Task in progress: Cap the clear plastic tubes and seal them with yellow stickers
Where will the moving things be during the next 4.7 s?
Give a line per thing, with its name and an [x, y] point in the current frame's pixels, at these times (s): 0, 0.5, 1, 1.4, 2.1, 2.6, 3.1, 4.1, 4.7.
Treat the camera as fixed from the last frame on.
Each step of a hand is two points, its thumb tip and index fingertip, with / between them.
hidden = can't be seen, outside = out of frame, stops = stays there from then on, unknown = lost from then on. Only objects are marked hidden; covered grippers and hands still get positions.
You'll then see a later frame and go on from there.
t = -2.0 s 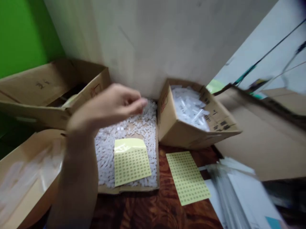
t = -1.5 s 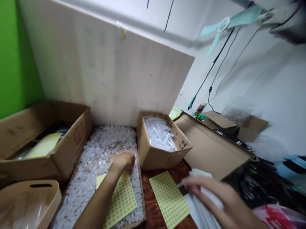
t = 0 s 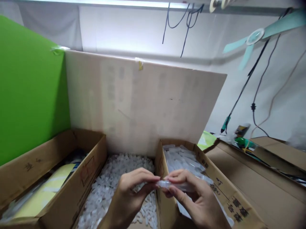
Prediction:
clear plastic tube: [176, 186] [173, 190] [181, 197] [169, 179] [174, 186] [173, 186] [171, 193] [169, 188] [173, 186]
small white nozzle tip: [158, 183] [158, 184] [163, 193] [157, 169] [159, 176] [159, 175] [157, 185] [153, 181] [154, 183]
clear pointed cap: hidden hidden hidden hidden hidden [146, 175] [150, 178] [150, 180] [153, 183]
left hand: [157, 183]/[162, 183] [156, 180]/[161, 182] [156, 187]/[165, 190] [135, 203]/[132, 197] [137, 196]/[141, 195] [147, 181]/[148, 172] [150, 182]/[153, 175] [153, 181]/[155, 180] [156, 186]/[152, 188]
right hand: [170, 184]/[169, 185] [165, 186]/[175, 193] [166, 187]/[177, 200] [164, 177]/[156, 168] [162, 182]/[161, 177] [162, 183]/[158, 178] [161, 189]/[159, 189] [157, 186]/[157, 182] [163, 177]/[164, 181]

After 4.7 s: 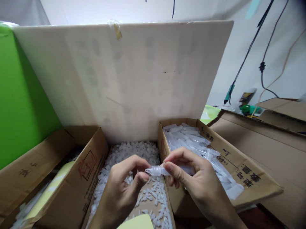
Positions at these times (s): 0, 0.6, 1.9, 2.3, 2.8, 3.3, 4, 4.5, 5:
yellow sticker sheet: [137, 223] [137, 223] [137, 223] [137, 223] [137, 223] outside [97, 205] [123, 196] [129, 204]
clear plastic tube: [176, 170] [176, 170] [164, 164] [166, 166] [182, 153] [177, 155] [177, 181] [180, 177] [180, 175]
small white nozzle tip: [153, 170] [154, 170] [146, 165] [148, 168] [165, 156] [162, 166] hidden hidden hidden
clear pointed cap: [151, 170] [152, 170] [144, 165] [146, 168] [165, 156] [162, 167] hidden hidden hidden
left hand: [153, 176]/[151, 175] [163, 180]/[156, 174] [150, 169]/[149, 176] [153, 168]/[152, 170] [148, 181]/[142, 172] [139, 209]/[140, 208] [137, 156]/[138, 148] [151, 169]/[154, 168] [149, 169]/[156, 166]
right hand: [162, 162]/[165, 166] [162, 163]/[165, 167] [164, 160]/[161, 168] [164, 161]/[162, 166] [173, 151]/[175, 152] [173, 149]/[172, 151] [153, 178]/[150, 184] [155, 169]/[147, 172] [156, 168]/[148, 172]

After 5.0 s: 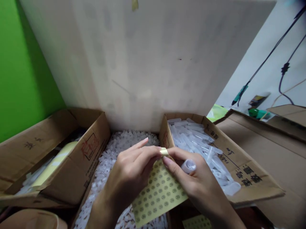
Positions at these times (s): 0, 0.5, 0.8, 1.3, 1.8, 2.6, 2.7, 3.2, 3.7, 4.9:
yellow sticker sheet: [158, 188] [160, 191] [161, 192] [163, 185] [154, 174] [153, 175] [153, 174] [152, 173] [153, 173] [135, 190]
clear plastic tube: [188, 167] [187, 168] [185, 169] [177, 172] [168, 176] [167, 176] [167, 176] [167, 176] [167, 176] hidden
left hand: [155, 157]/[163, 155] [154, 156]/[160, 158] [152, 155]/[157, 161] [159, 162]/[163, 171] [165, 167]/[165, 178] [165, 171]/[163, 181] [164, 171]/[163, 180] [166, 171]/[163, 181] [164, 170]/[164, 180] [140, 177]/[138, 173]
right hand: [162, 156]/[153, 159] [163, 157]/[152, 160] [161, 161]/[151, 164] [161, 167]/[161, 175] [161, 169]/[160, 177] [159, 170]/[160, 178] [159, 170]/[158, 177] [159, 169]/[158, 176] [159, 169]/[156, 175] unknown

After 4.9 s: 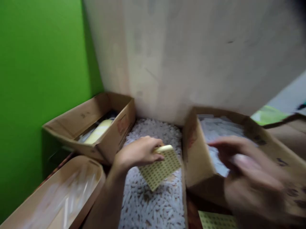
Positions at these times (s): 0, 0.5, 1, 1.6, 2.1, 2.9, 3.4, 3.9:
yellow sticker sheet: [159, 167] [149, 176] [147, 199] stops
clear plastic tube: hidden hidden hidden [229, 170] [255, 151] [208, 144] [207, 146] [214, 153]
small white nozzle tip: hidden hidden hidden hidden hidden [182, 132] [187, 138] [193, 145]
left hand: [164, 158]/[162, 155] [159, 164]/[159, 161] [168, 163]/[159, 157] [170, 174]/[169, 171] [167, 159]/[167, 161] [181, 132]/[185, 130] [185, 138]/[190, 139] [190, 141]/[199, 146]

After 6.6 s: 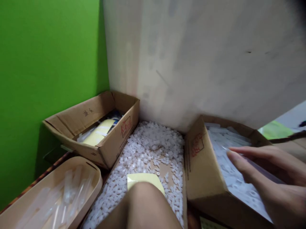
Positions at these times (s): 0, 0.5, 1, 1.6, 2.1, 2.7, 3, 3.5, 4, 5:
yellow sticker sheet: [146, 181] [146, 181] [146, 181] [146, 181] [146, 181] [146, 181] [146, 181] [146, 181] [147, 218] [162, 188]
clear plastic tube: hidden [255, 167] [234, 166] [235, 165] [238, 166] [231, 155] [234, 157] [231, 160] [257, 150] [256, 158]
small white nozzle tip: hidden [226, 149] [206, 153] [207, 153] [208, 154] [203, 150] [204, 152] [205, 154] [228, 142] [232, 164]
clear pointed cap: hidden hidden [176, 138] [202, 151] [201, 152] [200, 150] [202, 151] [202, 154] [226, 141] [230, 164]

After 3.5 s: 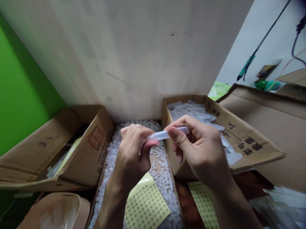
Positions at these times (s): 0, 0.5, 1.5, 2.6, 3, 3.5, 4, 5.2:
yellow sticker sheet: [145, 204] [146, 210] [150, 177] [154, 159] [154, 159] [156, 160] stops
clear plastic tube: [170, 133] [183, 117] [185, 124] [177, 136] [176, 136] [176, 138] [176, 140] [180, 140]
small white nozzle tip: [151, 137] [166, 119] [173, 135] hidden hidden hidden hidden hidden
clear pointed cap: [149, 137] [165, 119] [172, 136] hidden hidden hidden hidden hidden
left hand: [156, 137]/[155, 139] [143, 190]/[138, 174] [146, 156]/[143, 162] [156, 144]/[158, 140] [154, 143]/[154, 143] [150, 140]/[152, 143] [153, 143]/[151, 145] [157, 146]/[156, 144]
right hand: [165, 126]/[168, 136] [174, 117]/[178, 114] [175, 115]/[176, 123] [157, 140]/[153, 143] [157, 139]/[151, 142] [157, 141]/[158, 149] [157, 143]/[160, 152] [159, 143]/[156, 148]

